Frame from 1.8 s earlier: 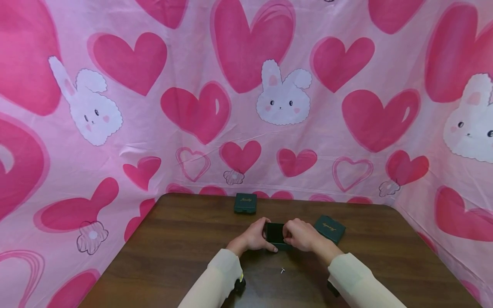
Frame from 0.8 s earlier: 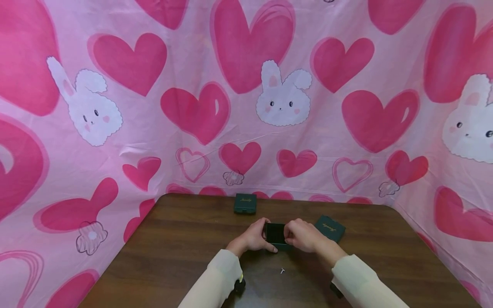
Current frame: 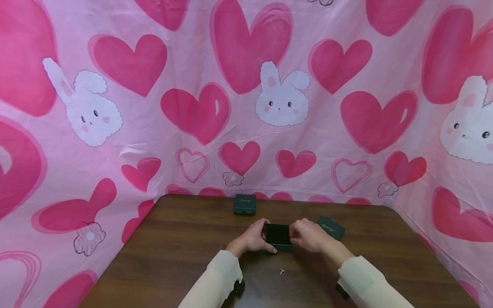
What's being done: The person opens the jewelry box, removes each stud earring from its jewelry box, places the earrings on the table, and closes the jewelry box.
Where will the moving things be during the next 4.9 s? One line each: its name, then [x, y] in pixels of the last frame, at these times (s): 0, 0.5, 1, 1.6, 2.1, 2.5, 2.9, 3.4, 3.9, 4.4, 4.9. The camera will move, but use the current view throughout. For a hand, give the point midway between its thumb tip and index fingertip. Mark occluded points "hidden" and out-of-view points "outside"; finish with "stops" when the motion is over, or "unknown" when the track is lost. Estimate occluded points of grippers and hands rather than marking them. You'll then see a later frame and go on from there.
right hand: [291, 244] [292, 246] [292, 248] [293, 248] [292, 251] [291, 255] [288, 261] [286, 268] [284, 273] [286, 273] [288, 271]

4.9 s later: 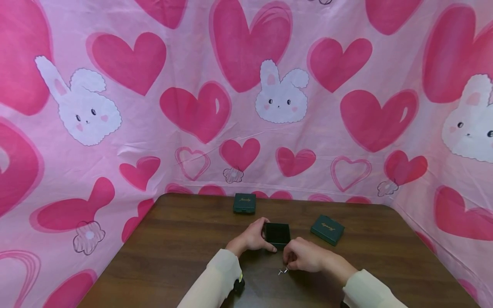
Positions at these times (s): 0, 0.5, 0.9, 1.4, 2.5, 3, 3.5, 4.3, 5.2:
green jewelry box lid: [327, 228] [327, 228] [327, 228] [327, 228] [327, 228] [323, 228] [324, 228] [323, 228] [317, 226]
right hand: [287, 270] [288, 262] [291, 258] [297, 248] [314, 235] [320, 234] [324, 232] [325, 231] [319, 230]

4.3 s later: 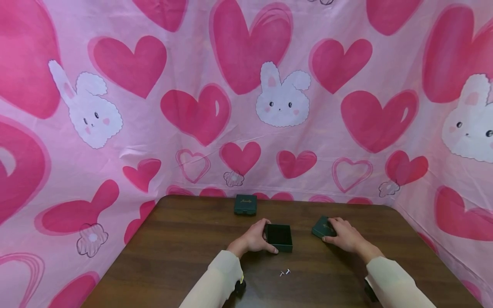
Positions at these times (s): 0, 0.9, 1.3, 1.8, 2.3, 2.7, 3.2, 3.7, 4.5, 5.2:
green jewelry box lid: [325, 228] [319, 227] [315, 227] [310, 226] [307, 227] [303, 230] [297, 232] [292, 233] [284, 233] [282, 233]
right hand: [327, 232] [320, 231] [317, 230] [311, 230] [306, 232] [303, 234] [298, 235] [292, 237] [284, 235] [281, 235]

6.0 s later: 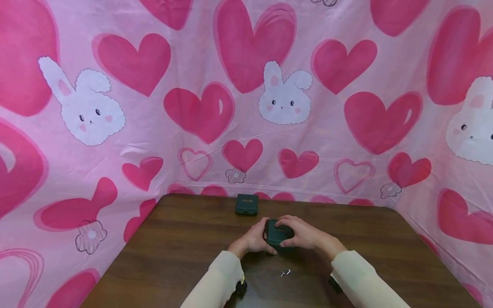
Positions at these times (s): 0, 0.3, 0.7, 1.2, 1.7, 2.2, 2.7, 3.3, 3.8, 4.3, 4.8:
green jewelry box base: [278, 245] [278, 245] [279, 244] [279, 244] [279, 245] [279, 244] [280, 244] [281, 243] [281, 242] [283, 239] [291, 236]
green jewelry box lid: [280, 234] [280, 234] [280, 234] [280, 235] [280, 235] [280, 235] [281, 234] [281, 234] [281, 233] [283, 230] [291, 227]
right hand: [279, 237] [278, 239] [278, 241] [278, 242] [279, 243] [279, 242] [282, 238] [282, 240] [283, 238] [285, 235] [293, 232]

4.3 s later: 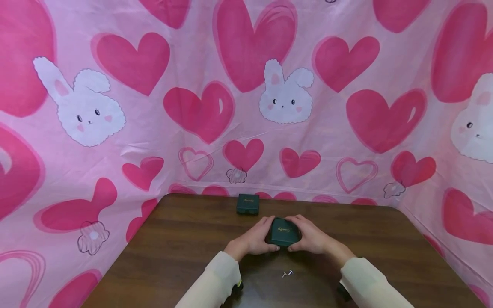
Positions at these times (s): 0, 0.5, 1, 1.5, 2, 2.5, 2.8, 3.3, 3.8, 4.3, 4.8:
green jewelry box base: [284, 240] [292, 236] [300, 225] [305, 211] [306, 209] [307, 209] stops
green jewelry box lid: [284, 230] [292, 227] [302, 217] [306, 203] [307, 203] [308, 203] stops
left hand: [278, 234] [272, 234] [258, 218] [255, 208] [255, 203] [253, 203] [252, 204] stops
right hand: [286, 235] [295, 232] [304, 221] [309, 208] [310, 207] [312, 209] [314, 211] [313, 208] [311, 205] [308, 211] [304, 214]

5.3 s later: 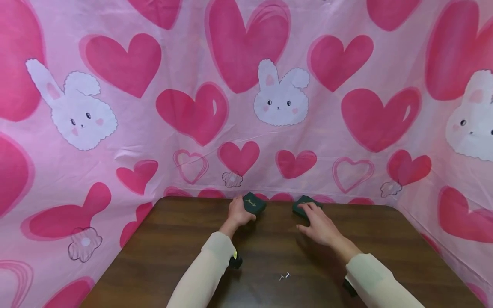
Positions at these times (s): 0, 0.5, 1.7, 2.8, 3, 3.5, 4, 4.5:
green jewelry box with gold lettering: [253, 204] [259, 210] [273, 229] [277, 241] stops
left hand: [250, 208] [255, 214] [271, 232] [276, 246] stops
right hand: [297, 218] [289, 227] [279, 234] [278, 245] stops

